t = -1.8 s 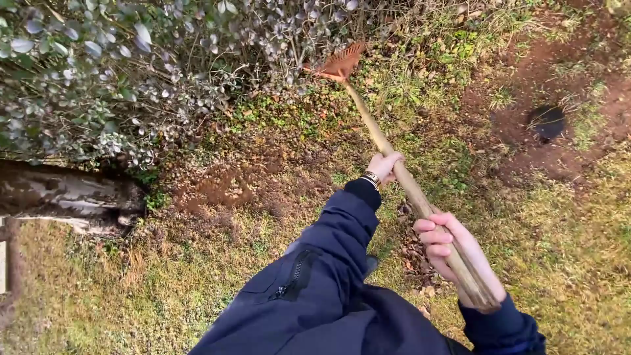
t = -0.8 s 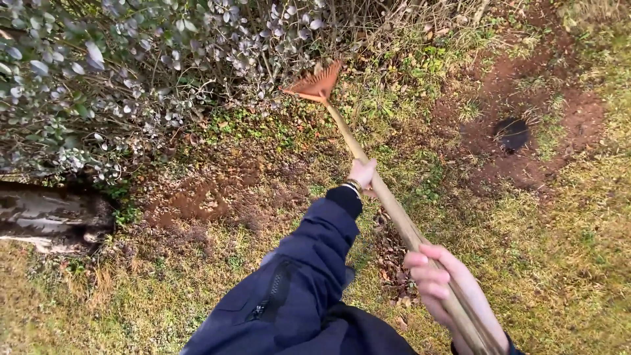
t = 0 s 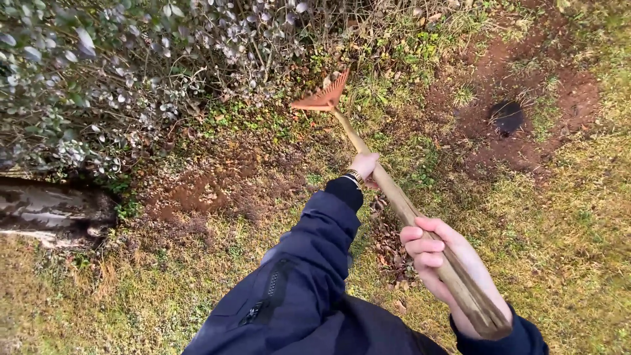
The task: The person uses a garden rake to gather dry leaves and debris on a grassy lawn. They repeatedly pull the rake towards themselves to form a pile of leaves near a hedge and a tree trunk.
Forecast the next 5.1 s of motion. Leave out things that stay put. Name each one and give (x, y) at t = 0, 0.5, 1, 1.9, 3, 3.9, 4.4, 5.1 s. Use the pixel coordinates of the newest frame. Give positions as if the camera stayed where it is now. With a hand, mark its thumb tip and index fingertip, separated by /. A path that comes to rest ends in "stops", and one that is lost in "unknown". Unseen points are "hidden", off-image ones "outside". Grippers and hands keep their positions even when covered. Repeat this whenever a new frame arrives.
orange rake with wooden handle: (367, 155) (370, 162) (414, 243) (413, 222) (403, 211) (450, 344) (416, 309) outside
left hand: (379, 164)/(379, 167) (388, 164)/(377, 167) (425, 231)/(412, 226) (425, 224)/(405, 218) (409, 215)/(397, 207) (461, 323)/(440, 305) (422, 294)/(404, 281) outside/(432, 342)
right hand: (420, 223)/(405, 221) (402, 209)/(388, 201) outside (455, 286)/(450, 286) (437, 266)/(431, 271) outside outside outside

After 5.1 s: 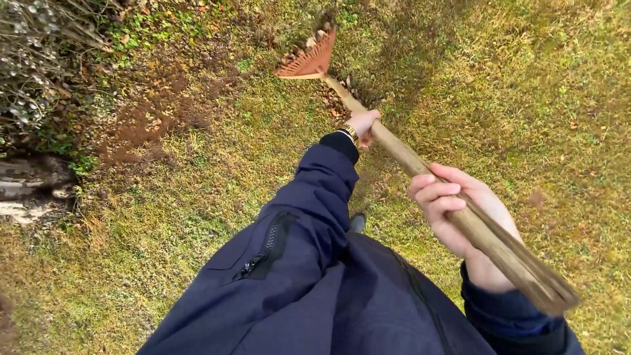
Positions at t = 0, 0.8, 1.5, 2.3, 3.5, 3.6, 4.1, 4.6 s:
orange rake with wooden handle: (369, 120) (331, 34) (315, 55) (302, 156) (292, 66) (289, 71) (261, 134) (234, 217)
pile of dry brown leaves: (338, 101) (338, 101) (338, 101) (338, 101) (338, 101) (338, 101) (338, 101) (288, 130)
left hand: (380, 117)/(369, 123) (351, 49)/(337, 48) (337, 75)/(326, 76) (327, 148)/(326, 153) (307, 78)/(303, 69) (304, 84)/(303, 76) (281, 140)/(285, 132) (262, 210)/(262, 203)
right hand: (434, 169)/(420, 172) (353, 56)/(347, 62) (325, 88)/(320, 93) (288, 251)/(284, 260) (269, 106)/(256, 107) (265, 114)/(251, 114) (232, 196)/(215, 196) (196, 300)/(177, 301)

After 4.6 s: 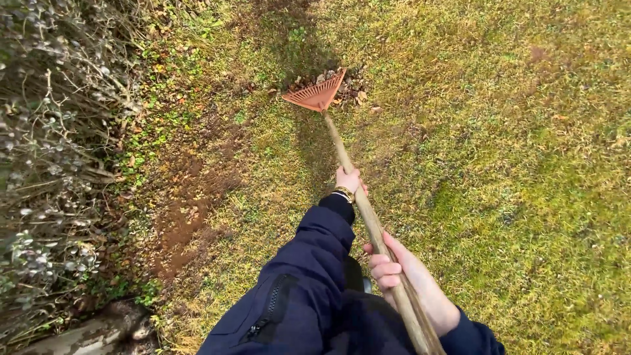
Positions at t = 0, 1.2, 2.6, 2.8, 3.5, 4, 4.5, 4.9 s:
orange rake with wooden handle: (349, 170) (338, 177) (341, 167) (347, 197) (366, 207) (374, 146) (367, 182) (360, 258)
pile of dry brown leaves: (335, 89) (323, 91) (340, 91) (339, 102) (346, 126) (346, 126) (346, 126) (343, 134)
left hand: (357, 171)/(352, 169) (352, 176)/(331, 172) (353, 179)/(343, 168) (356, 209)/(354, 207) (379, 204)/(372, 200) (382, 158)/(374, 144) (376, 194)/(368, 181) (369, 258)/(364, 263)
right hand: (386, 234)/(370, 246) (377, 224)/(364, 238) (357, 216)/(343, 222) (366, 260)/(352, 266) (373, 306)/(369, 303) (382, 193)/(369, 190) (375, 240)/(359, 245) (367, 336)/(350, 349)

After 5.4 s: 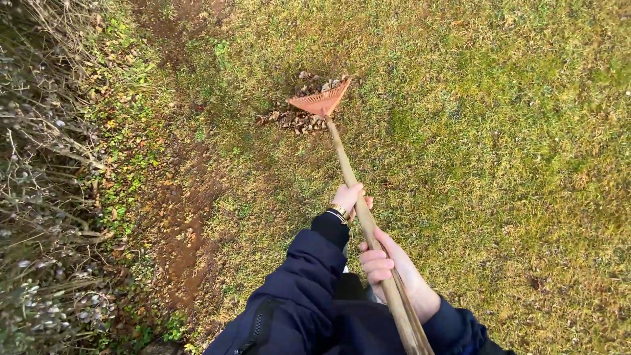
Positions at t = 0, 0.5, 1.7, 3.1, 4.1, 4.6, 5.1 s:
orange rake with wooden handle: (350, 180) (312, 93) (300, 76) (282, 137) (301, 170) (316, 215) (280, 165)
pile of dry brown leaves: (301, 113) (301, 113) (301, 113) (301, 113) (301, 113) (313, 135) (300, 129)
left hand: (363, 184)/(359, 190) (308, 152)/(306, 127) (286, 105)/(291, 121) (329, 188)/(302, 181) (325, 231)/(345, 231) (354, 317)/(382, 316) (301, 210)/(322, 211)
right hand: (376, 228)/(366, 244) (317, 119)/(321, 122) (296, 100)/(301, 104) (278, 147)/(282, 151) (298, 177)/(303, 177) (306, 215)/(310, 219) (277, 177)/(285, 182)

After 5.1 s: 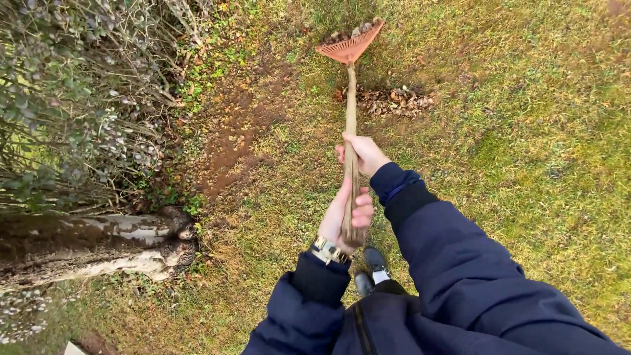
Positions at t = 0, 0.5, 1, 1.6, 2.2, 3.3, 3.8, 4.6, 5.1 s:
orange rake with wooden handle: (351, 126) (353, 144) (338, 236) (333, 275) (376, 192) (330, 233) (323, 240) (328, 209) (372, 135)
pile of dry brown leaves: (388, 102) (388, 102) (380, 142) (372, 152) (372, 152) (372, 152) (360, 152) (356, 146) (356, 146)
left hand: (347, 178)/(364, 190) (352, 199)/(367, 210) (324, 321)/(335, 342) outside (343, 254)/(351, 271) (268, 345)/(273, 344) (256, 325)/(269, 344) (274, 322)/(280, 311) (344, 192)/(350, 198)
right hand: (340, 134)/(344, 143) (341, 157)/(351, 153) (332, 222)/(333, 228) (334, 244)/(335, 249) (370, 186)/(375, 190) (326, 211)/(334, 212) (322, 228)/(330, 224) (324, 200)/(332, 195) (360, 144)/(377, 139)

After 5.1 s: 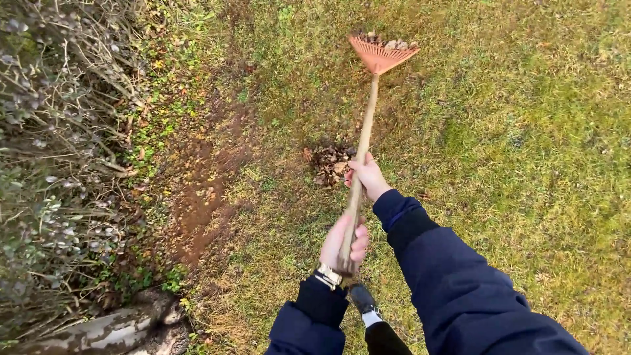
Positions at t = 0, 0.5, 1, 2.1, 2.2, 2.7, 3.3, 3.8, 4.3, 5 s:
orange rake with wooden handle: (363, 150) (349, 193) (313, 324) outside outside outside (315, 333) outside outside outside
pile of dry brown leaves: (333, 164) (333, 164) (338, 188) (324, 341) (324, 341) (324, 341) (324, 341) outside outside outside
left hand: (357, 216)/(365, 220) (329, 271)/(345, 284) outside outside outside (316, 344)/outside (339, 283)/(332, 274) (367, 352)/(356, 335) outside outside
right hand: (349, 162)/(362, 154) (338, 200)/(344, 200) (305, 308)/(312, 305) outside/(295, 351) outside outside outside outside outside outside

